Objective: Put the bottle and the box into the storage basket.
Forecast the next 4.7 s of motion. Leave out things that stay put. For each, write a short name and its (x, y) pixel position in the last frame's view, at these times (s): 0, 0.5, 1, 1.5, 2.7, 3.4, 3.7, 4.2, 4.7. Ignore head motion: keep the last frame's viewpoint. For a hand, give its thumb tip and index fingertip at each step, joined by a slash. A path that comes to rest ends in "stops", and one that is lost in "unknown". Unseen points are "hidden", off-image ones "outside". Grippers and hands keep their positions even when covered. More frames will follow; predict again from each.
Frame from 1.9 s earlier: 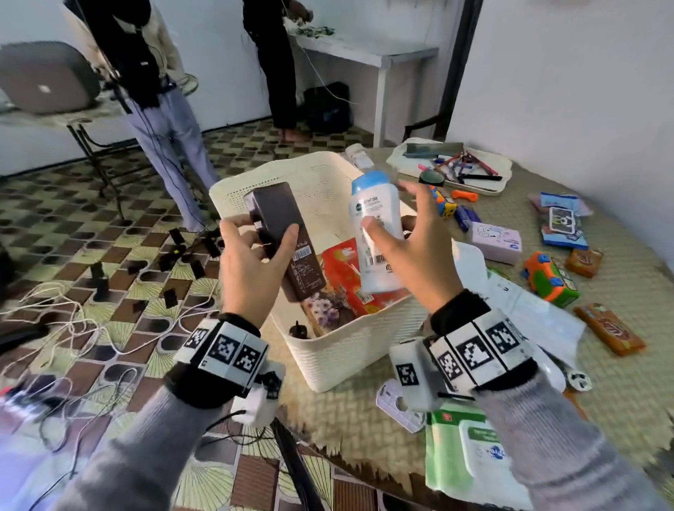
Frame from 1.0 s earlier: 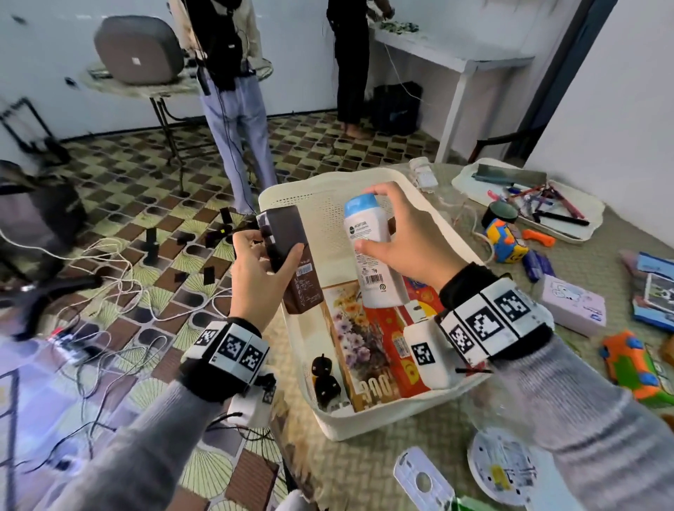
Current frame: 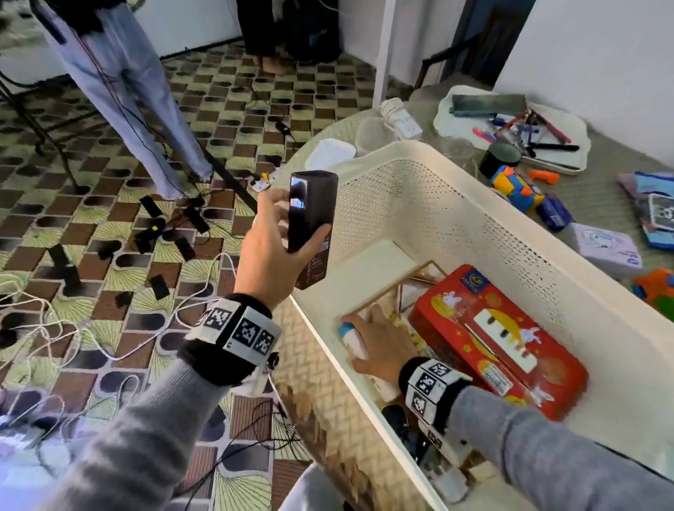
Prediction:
dark brown box: (312, 228) (313, 230) (304, 229) (298, 220) (361, 367) (351, 370) stops
left hand: (327, 229)/(293, 199) (329, 230)/(294, 201) (322, 230)/(291, 200) (315, 212)/(289, 186) (355, 365)/(389, 371) (355, 372)/(393, 388) (364, 381)/(391, 398) (369, 386)/(390, 392) (347, 364)/(387, 391)
right hand: (352, 362)/(345, 318) (355, 348)/(356, 297) (487, 223)/(506, 181) (513, 235)/(507, 200) (510, 231)/(518, 209) (512, 231)/(519, 206) (511, 232)/(516, 207) (515, 230)/(521, 204) (515, 230)/(521, 201)

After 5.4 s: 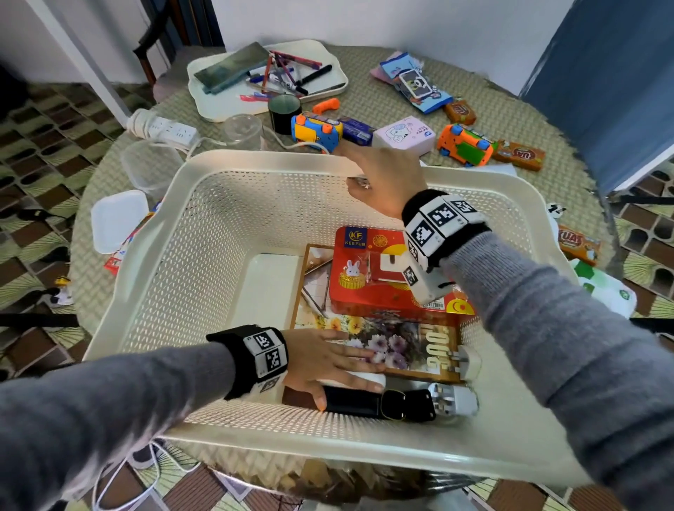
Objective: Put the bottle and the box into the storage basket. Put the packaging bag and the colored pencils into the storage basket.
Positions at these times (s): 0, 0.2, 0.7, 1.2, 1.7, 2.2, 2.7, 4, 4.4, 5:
left hand: (335, 403)/(382, 380) (336, 405)/(383, 379) (358, 349)/(392, 317) (468, 278)/(486, 260) outside outside outside (628, 227)/(626, 214) (596, 207)/(606, 191) (531, 166)/(528, 152)
right hand: (353, 177)/(335, 148) (352, 178)/(334, 148) (363, 204)/(359, 159) (587, 179)/(571, 163) outside outside outside (652, 215)/(646, 222) (606, 188)/(607, 192) (540, 148)/(543, 150)

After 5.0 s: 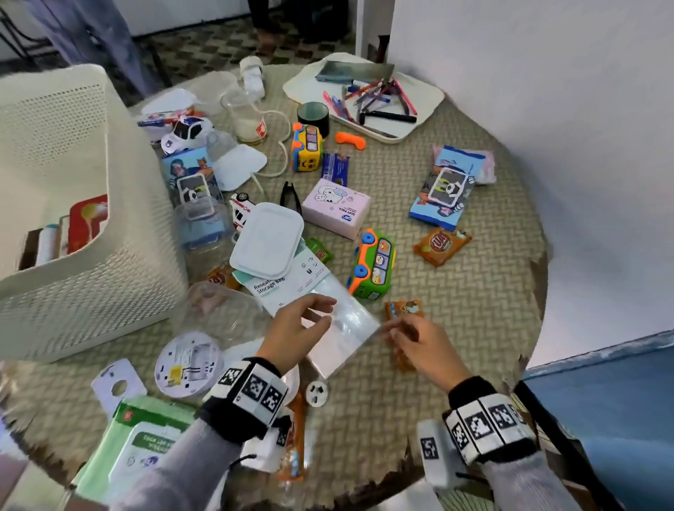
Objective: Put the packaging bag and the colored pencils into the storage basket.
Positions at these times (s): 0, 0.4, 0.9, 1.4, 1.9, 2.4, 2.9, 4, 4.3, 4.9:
resealable storage bag pack: (311, 306) (311, 306) (311, 306) (311, 306) (312, 306) (326, 301) (272, 272) (53, 337) outside outside
blue Tom and Jerry wipes pack: (448, 188) (448, 188) (444, 187) (438, 160) (383, 180) (367, 203) (362, 214) (315, 357) (255, 482) (34, 460)
left hand: (326, 319)/(334, 305) (365, 273)/(374, 259) (369, 259)/(374, 241) (347, 261)/(345, 245) (305, 316)/(270, 321) (315, 306)/(289, 289) (256, 265)/(239, 249) (23, 312)/outside outside outside
right hand: (391, 333)/(380, 333) (447, 226)/(444, 219) (444, 196)/(472, 178) (439, 169)/(448, 153) (388, 186)/(394, 161) (368, 194)/(374, 177) (363, 202)/(376, 183) (330, 334)/(354, 316) (274, 464)/(306, 434) (46, 436)/(80, 404)

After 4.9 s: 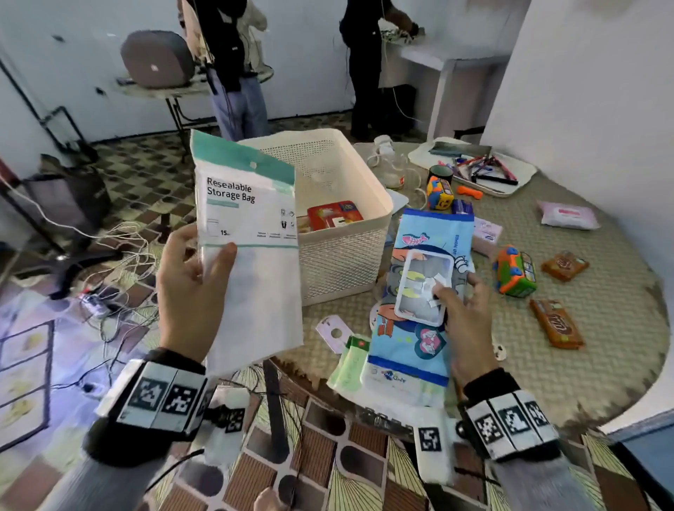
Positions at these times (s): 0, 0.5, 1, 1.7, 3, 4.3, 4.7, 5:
resealable storage bag pack: (249, 253) (154, 169) (215, 150) (278, 131) (269, 190) (276, 232) (279, 246) (280, 252)
blue Tom and Jerry wipes pack: (422, 297) (314, 202) (307, 167) (352, 181) (316, 212) (300, 220) stops
left hand: (230, 245)/(215, 232) (135, 160)/(120, 148) (198, 137)/(191, 121) (283, 116)/(287, 102) (285, 193)/(298, 191) (294, 230)/(308, 232) (270, 257)/(297, 263) (266, 263)/(299, 273)
right hand: (435, 283)/(453, 269) (325, 190)/(339, 184) (314, 152)/(328, 145) (359, 171)/(368, 164) (317, 211)/(335, 205) (296, 223)/(313, 214) stops

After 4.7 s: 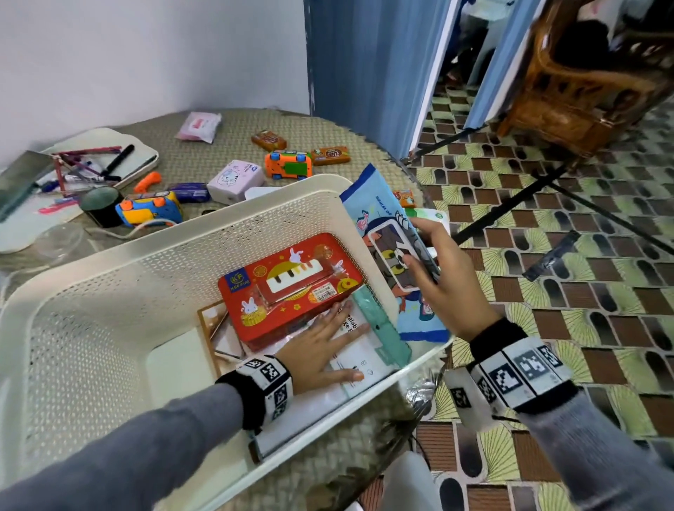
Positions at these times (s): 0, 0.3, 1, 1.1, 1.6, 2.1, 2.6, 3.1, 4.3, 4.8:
blue Tom and Jerry wipes pack: (395, 254) (396, 254) (392, 243) (377, 239) (269, 292) (304, 358) (311, 375) (320, 358) (310, 350) (310, 350)
left hand: (360, 372)/(368, 320) (369, 376)/(373, 320) (306, 310)/(307, 259) (245, 306)/(245, 249) (76, 454)/(41, 391) (54, 505)/outside (55, 504)/outside (53, 507)/outside outside outside
right hand: (406, 255)/(405, 222) (407, 255)/(406, 223) (398, 233)/(386, 202) (375, 221)/(352, 191) (266, 270)/(232, 262) (299, 341)/(270, 337) (309, 411)/(260, 397) (334, 381)/(274, 371) (42, 453)/(13, 440) outside

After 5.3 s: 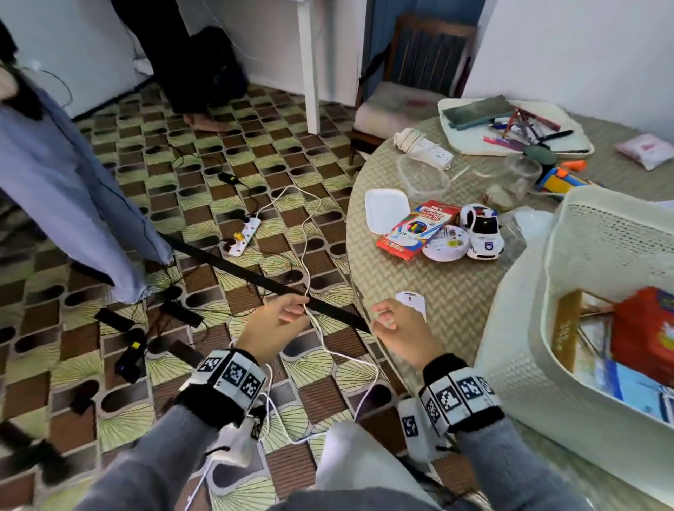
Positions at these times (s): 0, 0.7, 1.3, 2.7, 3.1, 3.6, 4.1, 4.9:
blue cartoon wipes pack: hidden (557, 231) (557, 231) (557, 231) (557, 231) (580, 242) (567, 235) (484, 204)
red colored pencils box: (418, 229) (418, 229) (415, 221) (446, 217) (457, 234) (454, 241) (460, 238) (449, 251)
left hand: (308, 314)/(311, 299) (334, 254)/(339, 244) (366, 204)/(374, 199) (425, 187)/(439, 183) (496, 187)/(502, 189) (555, 233)/(554, 232) (549, 232)/(552, 223) (462, 198)/(472, 196)
right hand: (372, 322)/(370, 310) (412, 256)/(412, 251) (427, 236)/(427, 231) (463, 217)/(470, 208) (479, 233)/(491, 233) (477, 246)/(490, 250) (478, 246)/(493, 248) (468, 253)/(482, 262)

